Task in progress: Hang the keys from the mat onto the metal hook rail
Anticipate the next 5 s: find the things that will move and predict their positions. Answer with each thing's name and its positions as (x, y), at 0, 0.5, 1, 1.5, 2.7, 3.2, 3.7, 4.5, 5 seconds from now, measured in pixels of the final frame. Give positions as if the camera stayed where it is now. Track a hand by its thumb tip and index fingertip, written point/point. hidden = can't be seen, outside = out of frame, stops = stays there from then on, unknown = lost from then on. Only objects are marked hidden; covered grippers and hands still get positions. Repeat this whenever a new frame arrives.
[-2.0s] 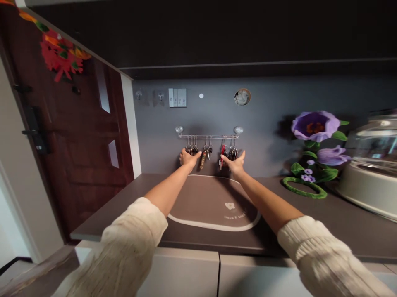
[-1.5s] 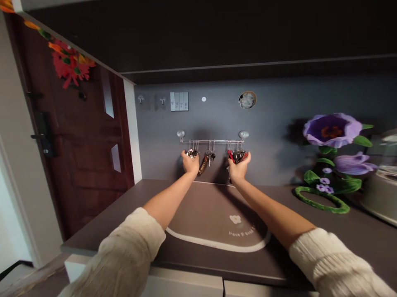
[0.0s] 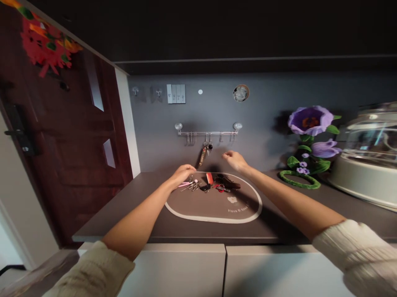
keys with brown strap: (204, 154) (205, 152) (211, 150) (233, 190) stops
left hand: (195, 173)/(197, 172) (203, 190)/(207, 181) (202, 186)/(202, 182) (197, 175)/(196, 171) (184, 159)/(182, 176) (189, 171)/(189, 173) (189, 182)/(190, 184) (185, 175)/(189, 177) (187, 168)/(191, 170)
right hand: (222, 156)/(222, 156) (206, 145)/(210, 142) (207, 144)/(213, 139) (217, 169)/(216, 167) (232, 162)/(233, 183) (206, 163)/(205, 164) (205, 171)/(202, 170) (205, 175)/(202, 174) (204, 175)/(200, 173)

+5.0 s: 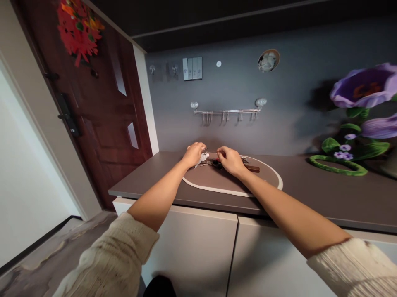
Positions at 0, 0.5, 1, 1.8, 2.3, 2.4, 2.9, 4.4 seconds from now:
keys with pink loop: (202, 158) (206, 154) (209, 156) (215, 154) (212, 159) (211, 158) (207, 153) (200, 132)
left hand: (203, 147)/(206, 150) (205, 142)/(209, 145) (209, 144)/(212, 146) (210, 147)/(214, 146) (215, 146)/(215, 148) (214, 145)/(213, 147) (210, 141)/(211, 143) (189, 140)/(193, 141)
right hand: (220, 154)/(215, 153) (211, 152)/(209, 149) (211, 151)/(210, 150) (220, 143)/(218, 145) (219, 143)/(216, 146) (218, 144)/(216, 146) (214, 142)/(214, 145) (206, 125)/(205, 126)

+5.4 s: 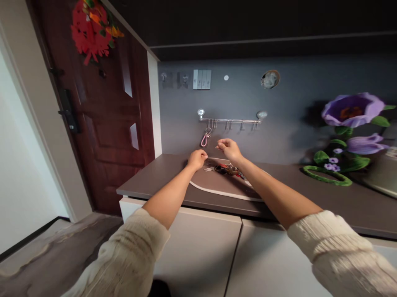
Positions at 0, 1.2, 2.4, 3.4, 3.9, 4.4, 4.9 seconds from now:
silver keys on ring: hidden (211, 166) (215, 157) (219, 158) (217, 144) (213, 132) (211, 133)
left hand: (206, 157)/(207, 157) (210, 166)/(210, 168) (213, 151)/(214, 155) (217, 158)/(217, 162) (210, 157)/(211, 159) (205, 155)/(205, 158) (204, 155)/(204, 158)
right hand: (219, 143)/(218, 143) (220, 163)/(218, 162) (218, 156)/(217, 157) (221, 152)/(220, 153) (219, 140)/(219, 141) (218, 127)/(216, 126) (217, 126)/(214, 126)

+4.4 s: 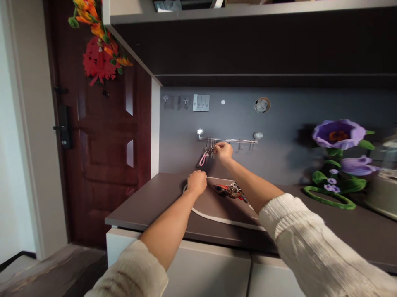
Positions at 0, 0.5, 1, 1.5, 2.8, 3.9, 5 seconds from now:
small key on ring: hidden hidden hidden hidden (213, 180) (216, 174) (215, 151)
left hand: (204, 175)/(204, 178) (203, 175)/(203, 177) (202, 175)/(202, 177) (204, 178)/(203, 179) (207, 177)/(208, 179) (213, 171)/(214, 172) (208, 172)/(210, 175)
right hand: (216, 146)/(215, 145) (215, 145)/(212, 145) (214, 148)/(214, 147) (215, 152)/(213, 152) (217, 181)/(214, 179) (217, 171)/(216, 173) (217, 148)/(214, 149)

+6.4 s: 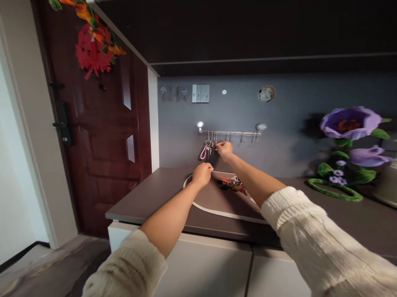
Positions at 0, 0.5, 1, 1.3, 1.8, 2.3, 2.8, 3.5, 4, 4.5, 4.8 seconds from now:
black-headed key: hidden hidden hidden hidden (224, 180) (220, 179) (222, 178) (225, 176) (222, 155) (218, 144) (217, 144)
left hand: (211, 169)/(213, 170) (222, 178)/(223, 179) (229, 192)/(226, 190) (226, 189)/(226, 190) (219, 179)/(219, 182) (219, 174)/(219, 176) (220, 172)/(220, 173) (221, 171)/(221, 173) (213, 167)/(214, 171) stops
right hand: (217, 146)/(215, 147) (221, 150)/(220, 152) (231, 169)/(230, 171) (230, 173)/(228, 174) (227, 177)/(226, 178) (224, 178)/(223, 177) (224, 173)/(224, 175) (228, 170)/(228, 173) (225, 151)/(225, 154) (221, 139)/(218, 142) (220, 139)/(217, 141)

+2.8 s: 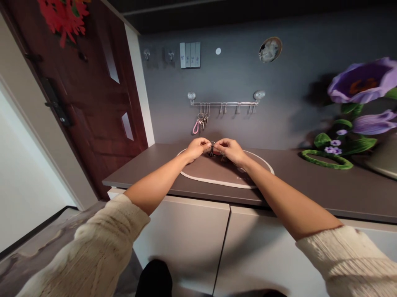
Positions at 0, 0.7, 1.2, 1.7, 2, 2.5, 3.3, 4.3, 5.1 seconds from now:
black-headed key: (212, 150) (215, 148) (214, 127) (212, 117) (212, 117) (212, 119) stops
key bunch with red tags: (223, 158) (223, 158) (223, 158) (223, 158) (223, 158) (223, 158) (223, 158) (223, 158) (231, 158)
left hand: (211, 144)/(211, 145) (213, 143)/(213, 145) (205, 141)/(207, 144) (204, 140)/(206, 143) (204, 140)/(205, 143) (204, 140)/(205, 144) (205, 141)/(207, 144) (225, 152)/(226, 153) (222, 152)/(223, 159)
right hand: (214, 145)/(215, 147) (218, 142)/(219, 145) (217, 123)/(217, 126) (215, 111)/(212, 114) (214, 111)/(212, 114) (214, 115)/(212, 117) (218, 115)/(216, 116) (238, 143)/(236, 143) (238, 145)/(235, 146)

